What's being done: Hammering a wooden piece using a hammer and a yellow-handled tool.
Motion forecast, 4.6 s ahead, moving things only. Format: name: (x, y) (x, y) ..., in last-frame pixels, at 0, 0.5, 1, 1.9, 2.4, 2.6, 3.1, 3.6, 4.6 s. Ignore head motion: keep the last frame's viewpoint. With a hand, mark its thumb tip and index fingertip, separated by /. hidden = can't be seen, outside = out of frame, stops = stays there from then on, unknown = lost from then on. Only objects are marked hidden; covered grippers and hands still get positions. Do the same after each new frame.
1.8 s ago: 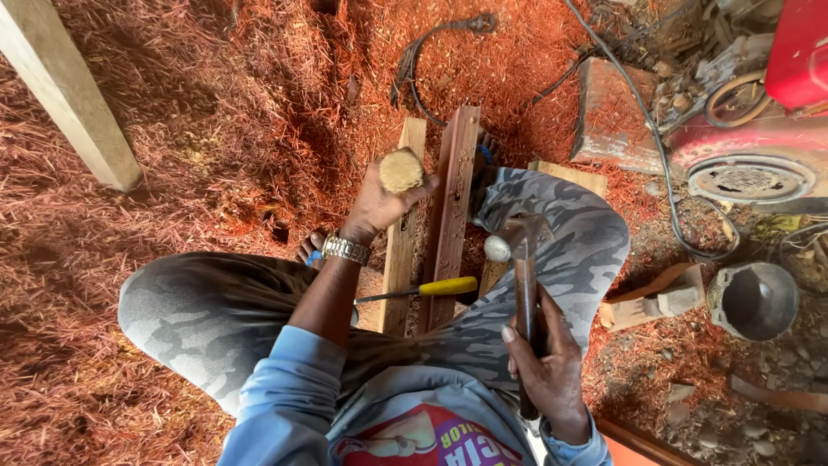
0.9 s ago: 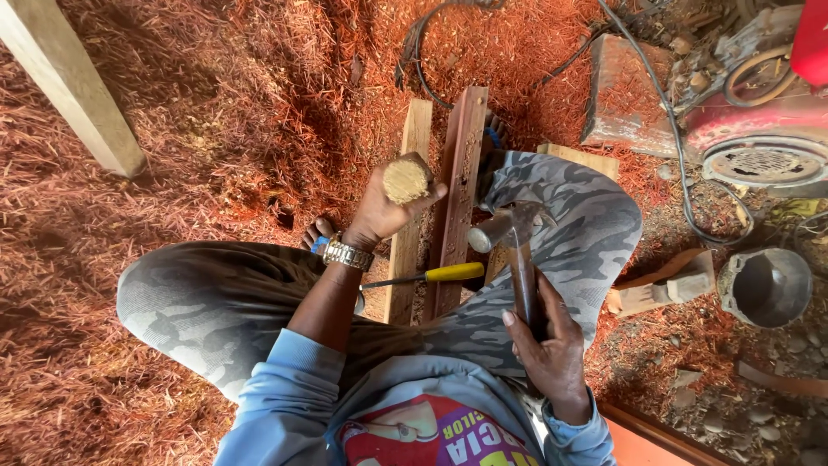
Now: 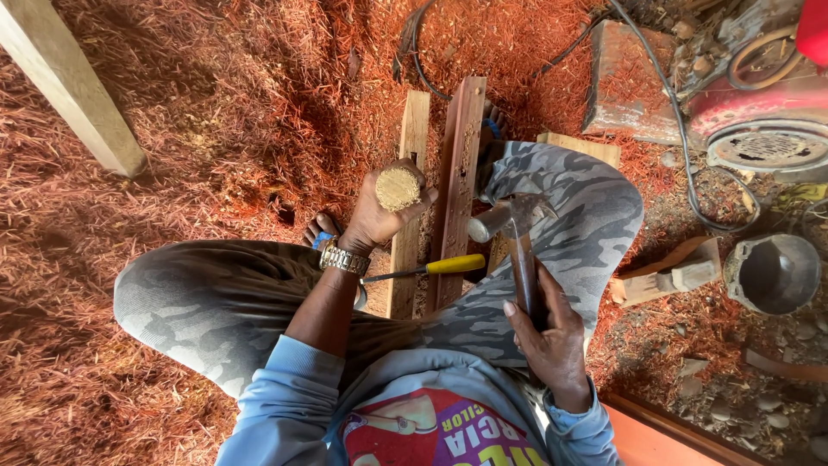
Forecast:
claw hammer: (523, 269) (520, 266) (517, 265) (460, 232) (467, 234) (461, 231) (473, 232) (510, 264) (503, 241)
wide chisel with wooden handle: (399, 192) (400, 191) (400, 193) hidden hidden (418, 219) (418, 203) (418, 186) (421, 213)
left hand: (431, 200)/(428, 185) (418, 190)/(422, 174) (402, 177)/(418, 178) (397, 193)/(413, 186) (427, 212)/(424, 186) (439, 221)/(436, 194) (436, 218)/(437, 192) (422, 187)/(434, 174) (440, 223)/(438, 202)
right hand: (509, 306)/(536, 260) (506, 304)/(534, 258) (502, 303)/(527, 256) (478, 277)/(481, 222) (482, 274)/(479, 230) (485, 278)/(471, 232) (488, 278)/(481, 234) (491, 284)/(510, 250) (494, 285)/(513, 241)

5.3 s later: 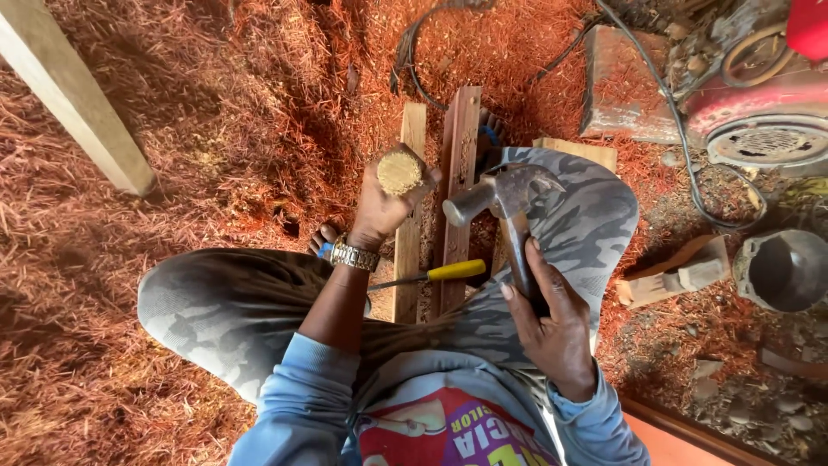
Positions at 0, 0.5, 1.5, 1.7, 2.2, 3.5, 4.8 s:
claw hammer: (517, 246) (513, 248) (447, 200) (443, 204) (458, 206) (481, 227) (503, 230)
wide chisel with wooden handle: (400, 177) (394, 166) (401, 188) (401, 195) (413, 194) (422, 205) (380, 168)
left hand: (435, 182)/(426, 165) (432, 172)/(421, 152) (418, 195)/(420, 179) (428, 198)/(419, 182) (432, 195)/(422, 184) (428, 198)/(428, 177) (401, 163)/(399, 152)
right hand: (508, 288)/(532, 243) (505, 293)/(526, 247) (470, 250)/(461, 195) (472, 252)/(455, 201) (477, 257)/(468, 207) (479, 267)/(484, 220) (496, 271)/(517, 226)

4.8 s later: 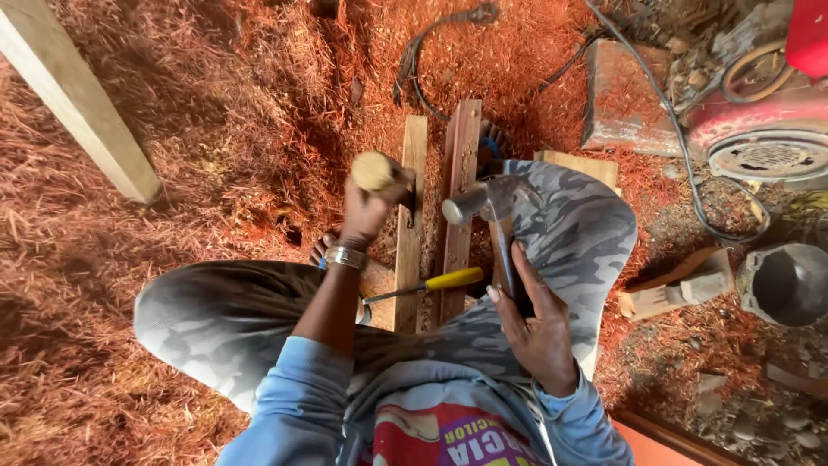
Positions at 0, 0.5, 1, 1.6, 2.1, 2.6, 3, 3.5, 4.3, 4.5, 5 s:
claw hammer: (503, 249) (493, 251) (488, 247) (457, 210) (457, 206) (450, 207) (457, 194) (469, 205) (667, 225) (653, 215) (657, 214)
wide chisel with wooden handle: (382, 180) (412, 179) (409, 174) (421, 194) (421, 188) (414, 190) (419, 175) (421, 178) (420, 152) (417, 164) (417, 255)
left hand: (402, 176)/(401, 165) (393, 156)/(415, 152) (389, 153)/(413, 152) (431, 194)/(433, 182) (442, 190)/(437, 164) (434, 182)/(438, 176) (437, 171)/(441, 158) (441, 179)/(442, 162) (446, 163)/(427, 142) (443, 171)/(434, 160) (479, 279)/(471, 235)
right hand: (496, 289)/(517, 244) (488, 296)/(507, 252) (485, 292)/(503, 243) (476, 258)/(480, 212) (475, 252)/(477, 217) (462, 251)/(465, 204) (465, 240)/(470, 195) (470, 242)/(484, 197) (633, 248)/(693, 217) (621, 244)/(681, 213) (622, 244)/(683, 210)

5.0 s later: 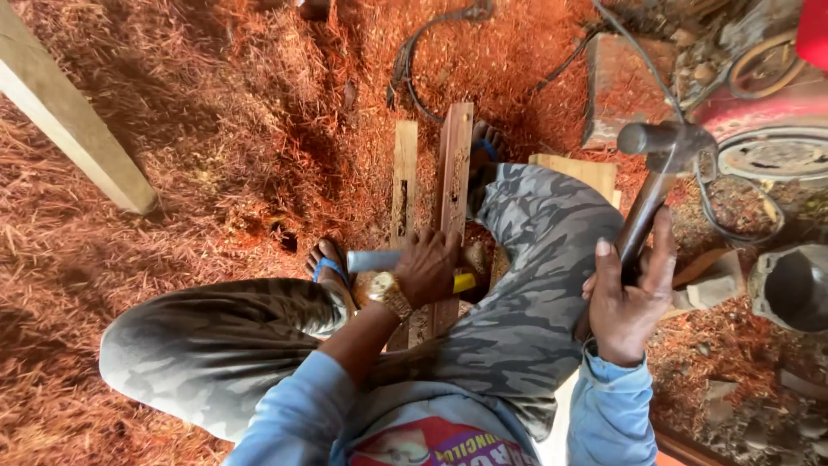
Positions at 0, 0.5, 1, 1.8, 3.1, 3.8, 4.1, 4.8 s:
claw hammer: (643, 215) (642, 219) (639, 220) (629, 222) (422, 220) (541, 191) (610, 214) (593, 209)
narrow chisel with yellow handle: (427, 293) (417, 295) (393, 220) (380, 181) (398, 192) (401, 169) (401, 120) (407, 143)
left hand: (470, 283)/(462, 239) (440, 295)/(440, 273) (418, 229)/(416, 225) (418, 167)/(399, 177) (422, 181)/(428, 179) (403, 145)/(416, 155) (421, 73)/(415, 85) (428, 136)/(424, 133)
right hand: (608, 246)/(669, 210) (604, 248)/(665, 213) (602, 251)/(662, 218) (594, 254)/(653, 218) (434, 262)/(447, 223) (522, 238)/(554, 193) (579, 255)/(626, 212) (567, 245)/(614, 203)

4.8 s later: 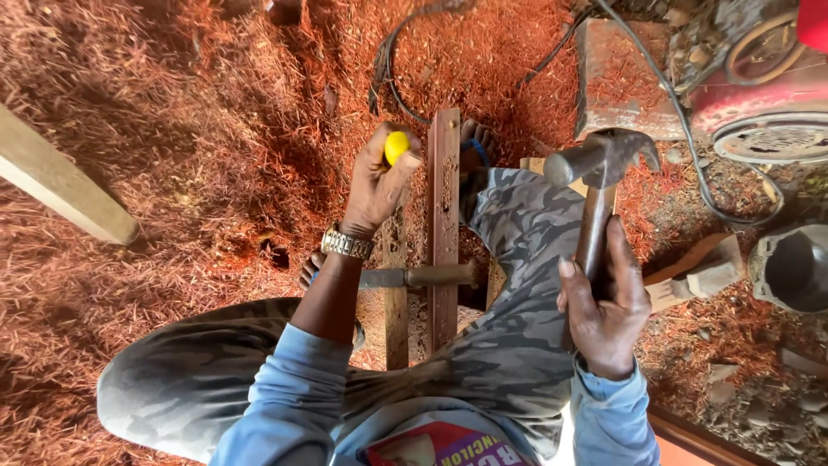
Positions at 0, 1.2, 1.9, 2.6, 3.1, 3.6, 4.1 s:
claw hammer: (594, 227) (514, 259) (446, 254) (477, 271) (435, 242) (485, 233) (464, 249)
narrow chisel with yellow handle: (395, 166) (399, 192) (416, 211) (408, 197) (404, 205) (392, 205) (390, 127)
left hand: (416, 157)/(412, 151) (437, 195)/(420, 192) (430, 211)/(430, 195) (422, 194)/(423, 175) (409, 206)/(416, 185) (424, 188)/(409, 202) (398, 72)/(398, 83)
right hand: (568, 265)/(616, 220) (503, 302)/(530, 257) (442, 295)/(461, 258) (451, 299)/(479, 272) (438, 285)/(458, 249) (459, 250)/(481, 220) (440, 273)/(446, 250)

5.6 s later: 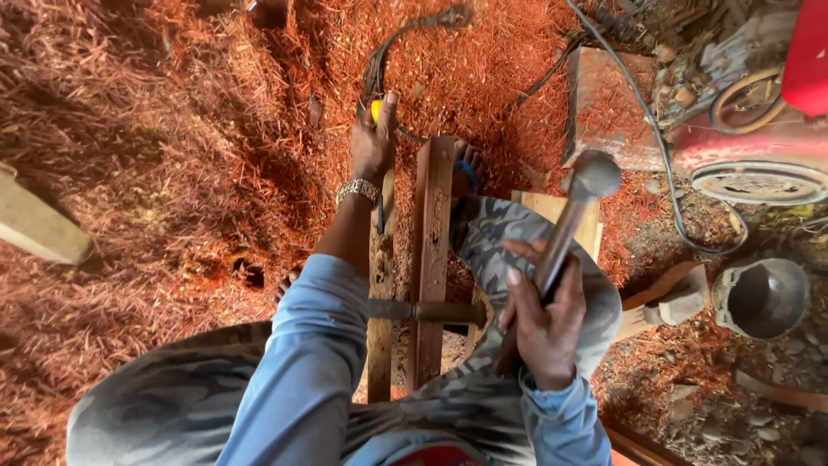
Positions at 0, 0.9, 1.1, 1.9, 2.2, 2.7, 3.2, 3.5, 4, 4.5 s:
claw hammer: (554, 256) (563, 269) (570, 265) (539, 235) (526, 230) (590, 71) (454, 112) (482, 52) (469, 125) (484, 119)
narrow chisel with yellow handle: (379, 155) (388, 191) (386, 185) (387, 163) (384, 168) (403, 160) (400, 156) (404, 154) (397, 247) (405, 168)
left hand: (385, 99)/(384, 114) (409, 163)/(388, 150) (415, 157)/(386, 149) (399, 114)/(397, 127) (404, 134)/(396, 132) (428, 135)/(419, 131) (424, 133)/(426, 130) (429, 136)/(429, 136) (425, 231)/(410, 244) (428, 143)/(426, 144)
right hand: (514, 267)/(533, 239) (533, 278)/(551, 250) (535, 279)/(553, 248) (509, 256)/(517, 228) (501, 256)/(513, 222) (542, 93)/(576, 19) (490, 142)/(464, 94) (478, 83)/(485, 21) (485, 171)/(480, 106) (491, 162)/(496, 92)

